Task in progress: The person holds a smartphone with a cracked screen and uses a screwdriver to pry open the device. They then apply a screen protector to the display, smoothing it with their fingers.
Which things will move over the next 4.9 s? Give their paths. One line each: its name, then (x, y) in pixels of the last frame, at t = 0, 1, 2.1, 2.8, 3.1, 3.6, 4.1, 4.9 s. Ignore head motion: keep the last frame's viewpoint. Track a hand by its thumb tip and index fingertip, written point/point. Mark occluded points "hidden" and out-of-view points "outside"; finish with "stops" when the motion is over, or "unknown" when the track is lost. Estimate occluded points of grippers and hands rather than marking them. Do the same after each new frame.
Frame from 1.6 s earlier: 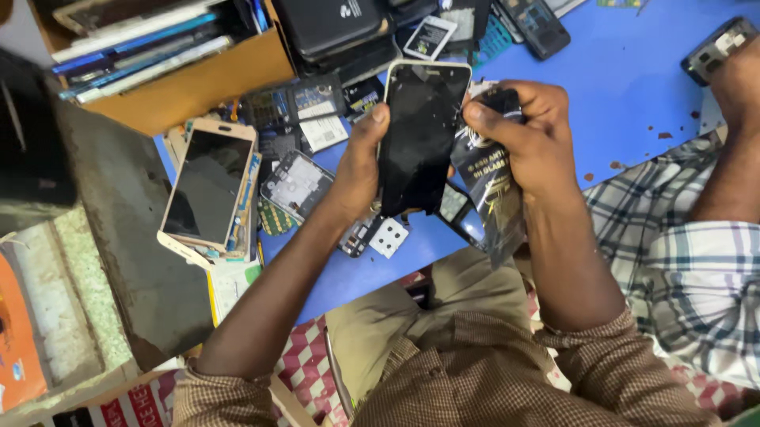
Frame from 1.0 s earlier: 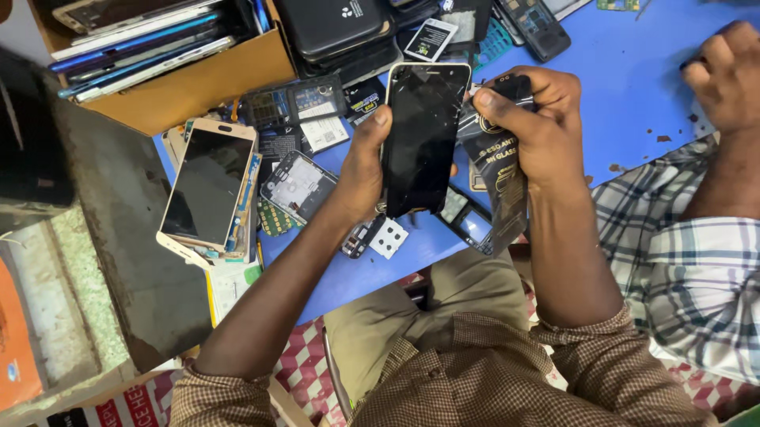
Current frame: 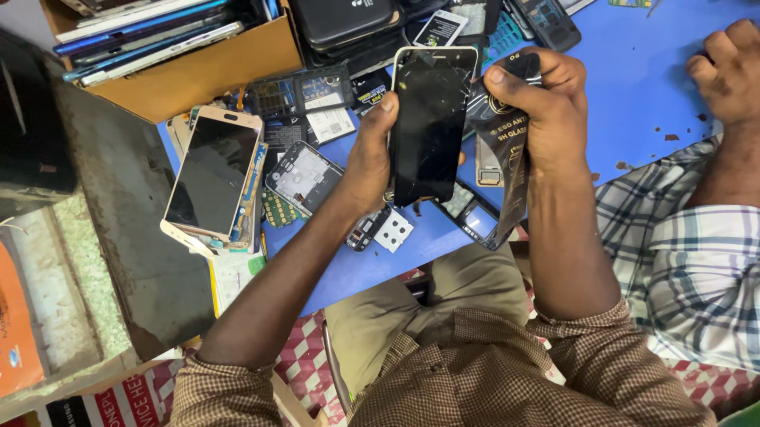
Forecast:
cracked black smartphone screen: (431, 123) (422, 129) (418, 125) (439, 134) (440, 136) (445, 133) (422, 124) (415, 137)
black screen protector sheet with gold print: (503, 145) (568, 113) (511, 180) (520, 167) (522, 165) (518, 158) (493, 159) (481, 168)
left hand: (386, 93)/(444, 101) (376, 90)/(448, 110) (370, 79)/(454, 93) (401, 98)/(456, 111) (405, 101)/(457, 114) (411, 101)/(450, 111) (382, 85)/(442, 86) (365, 74)/(443, 60)
right hand: (491, 76)/(494, 82) (590, 26)/(590, 51) (491, 115)/(493, 115) (507, 93)/(509, 103) (509, 90)/(509, 98) (503, 89)/(510, 100) (487, 84)/(488, 92) (472, 115)/(471, 120)

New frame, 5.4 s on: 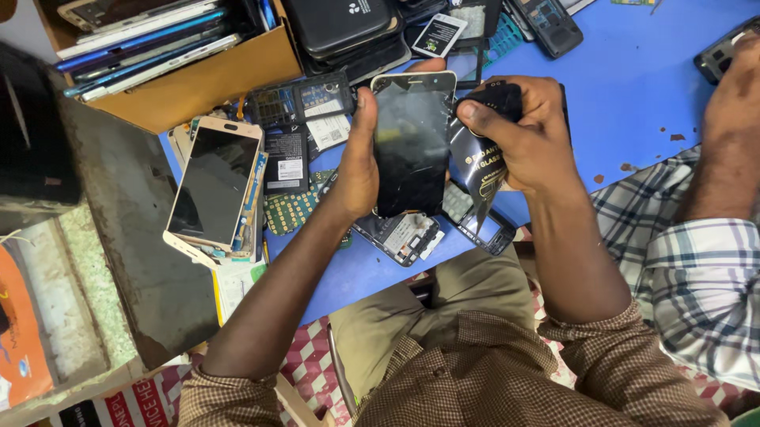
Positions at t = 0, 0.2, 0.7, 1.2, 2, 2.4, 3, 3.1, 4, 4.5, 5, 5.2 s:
cracked black smartphone screen: (412, 144) (409, 143) (410, 140) (410, 138) (420, 141) (418, 144) (420, 147) (418, 145) (372, 118) (355, 115) (391, 121) (405, 125)
black screen protector sheet with gold print: (481, 159) (483, 155) (483, 152) (483, 140) (506, 123) (467, 100) hidden hidden (471, 198) (455, 203) (453, 192) (466, 176)
left hand: (357, 85)/(436, 65) (358, 89)/(436, 69) (350, 86)/(424, 62) (378, 104)/(450, 112) (378, 104)/(439, 105) (377, 95)/(445, 116) (386, 87)/(451, 122) (384, 87)/(447, 120) (299, 79)/(395, 80) (282, 87)/(347, 38) (367, 130)/(380, 53) (379, 138)/(392, 59)
right hand: (466, 110)/(471, 118) (465, 109)/(479, 121) (464, 95)/(473, 106) (490, 63)/(497, 77) (507, 102)/(481, 91) (480, 84)/(438, 68) (473, 90)/(430, 72) (476, 82)/(431, 63) (477, 175)/(472, 133) (465, 187)/(484, 164) (472, 167)/(486, 141) (503, 154)/(506, 134)

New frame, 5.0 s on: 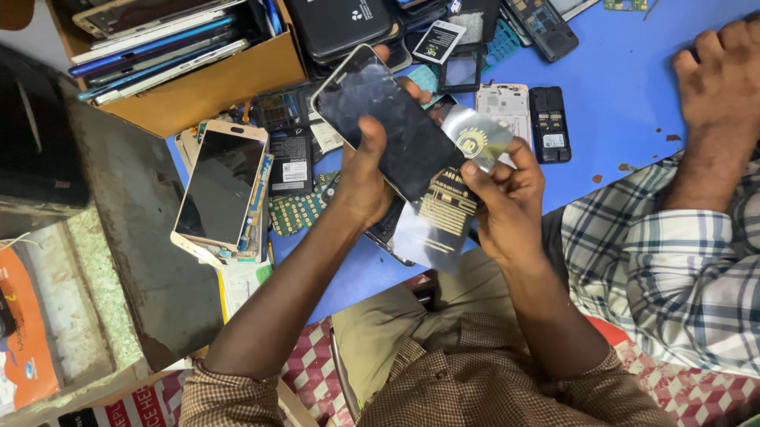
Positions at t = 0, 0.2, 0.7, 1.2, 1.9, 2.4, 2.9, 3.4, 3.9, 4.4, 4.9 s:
cracked black smartphone screen: (387, 123) (402, 127) (441, 159) (427, 169) (428, 191) (449, 215) (463, 221) (468, 215) (466, 209) (466, 203) (461, 199)
black screen protector sheet with gold print: (450, 192) (463, 176) (471, 231) (469, 226) (474, 184) (484, 182) (417, 251) (424, 246) (432, 245) (437, 244) (444, 246)
left hand: (364, 132)/(375, 58) (376, 139)/(387, 64) (447, 193)/(462, 127) (380, 103)/(467, 122) (385, 132)/(446, 98) (421, 135)/(469, 152) (435, 152)/(459, 160) (440, 155)/(456, 160) (437, 152)/(451, 161) (431, 151)/(451, 153) (432, 148)/(449, 148)
right hand: (468, 167)/(481, 141) (498, 153)/(500, 134) (510, 204)/(501, 175) (494, 183)/(488, 186) (484, 153)/(480, 162) (480, 160)/(483, 173) (477, 160)/(479, 164) (472, 150)/(476, 157) (459, 147)/(468, 149) (458, 146)/(464, 147) (452, 142)/(458, 139)

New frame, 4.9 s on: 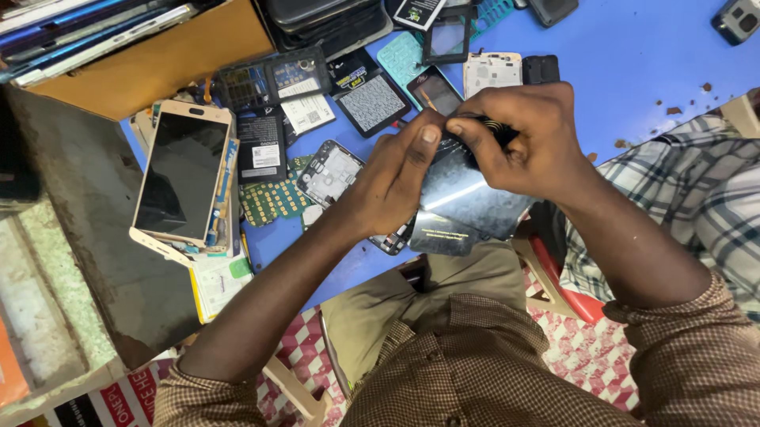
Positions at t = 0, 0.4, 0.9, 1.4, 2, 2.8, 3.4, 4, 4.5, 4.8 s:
cracked black smartphone screen: (463, 184) (467, 183) (445, 167) (436, 171) (437, 174) (449, 179) (451, 185) (445, 189) stops
black screen protector sheet with gold print: (444, 234) (447, 234) (399, 208) (389, 214) (396, 217) (466, 127) (472, 130) (471, 141) stops
left hand: (433, 129)/(451, 129) (429, 125)/(446, 130) (349, 83)/(438, 90) (379, 90)/(424, 98) (384, 106)/(429, 98) (395, 115)/(424, 119) (399, 115)/(437, 108) (399, 116)/(423, 139) (398, 120)/(422, 146) (398, 122)/(420, 151)
right hand: (455, 122)/(461, 119) (451, 119)/(457, 116) (457, 88)/(468, 102) (444, 92)/(453, 99) (433, 92)/(444, 98) (463, 83)/(470, 109) (470, 82)/(480, 104) (461, 90)/(478, 107) (461, 92)/(480, 105) (460, 97)/(477, 106)

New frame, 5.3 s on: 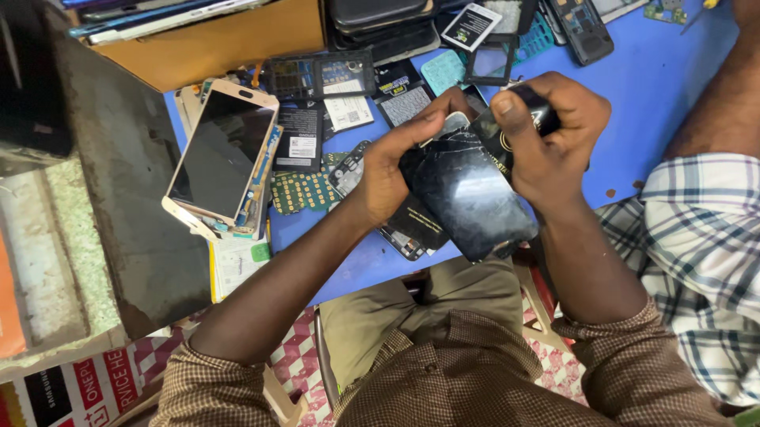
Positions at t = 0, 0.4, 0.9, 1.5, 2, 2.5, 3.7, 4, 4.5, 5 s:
cracked black smartphone screen: (465, 190) (435, 153) (441, 169) (448, 180) (449, 185) (449, 188) (451, 182) (447, 186) (438, 176) (421, 164)
black screen protector sheet with gold print: (496, 142) (479, 114) (495, 114) (490, 128) (490, 135) (490, 136) (495, 115) (504, 101) (536, 80) (578, 58)
left hand: (432, 115)/(458, 129) (373, 56)/(433, 85) (390, 69)/(425, 125) (413, 105)/(432, 129) (415, 111)/(446, 125) (420, 108)/(447, 134) (415, 110)/(446, 120) (421, 114)/(446, 133) (407, 99)/(450, 123) (379, 72)/(443, 118)
right hand: (496, 98)/(502, 115) (498, 93)/(492, 76) (484, 93)/(491, 89) (481, 105)/(503, 108) (482, 109)/(502, 105) (487, 113)/(519, 108) (495, 80)/(512, 79) (508, 63)/(523, 68) (546, 19)/(562, 6) outside

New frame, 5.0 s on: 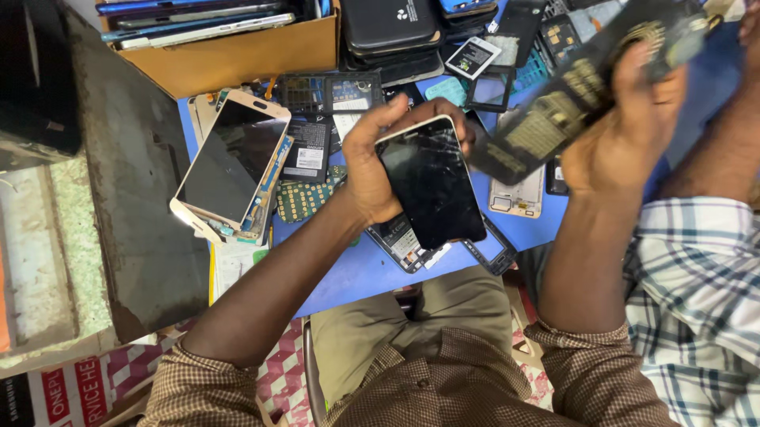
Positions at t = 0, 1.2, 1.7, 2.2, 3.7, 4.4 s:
black screen protector sheet with gold print: (576, 95) (517, 201) (512, 207) (507, 202) (492, 200) (472, 199)
left hand: (397, 95)/(452, 140) (400, 91)/(455, 140) (401, 96)/(452, 147) (421, 105)/(453, 143) (429, 120)/(445, 130) (423, 126)/(425, 143)
right hand: (647, 48)/(641, 37) (497, 160)/(490, 136) (487, 165)/(483, 151) (483, 144)/(483, 139) (476, 144)/(476, 145) (458, 138)/(465, 141)

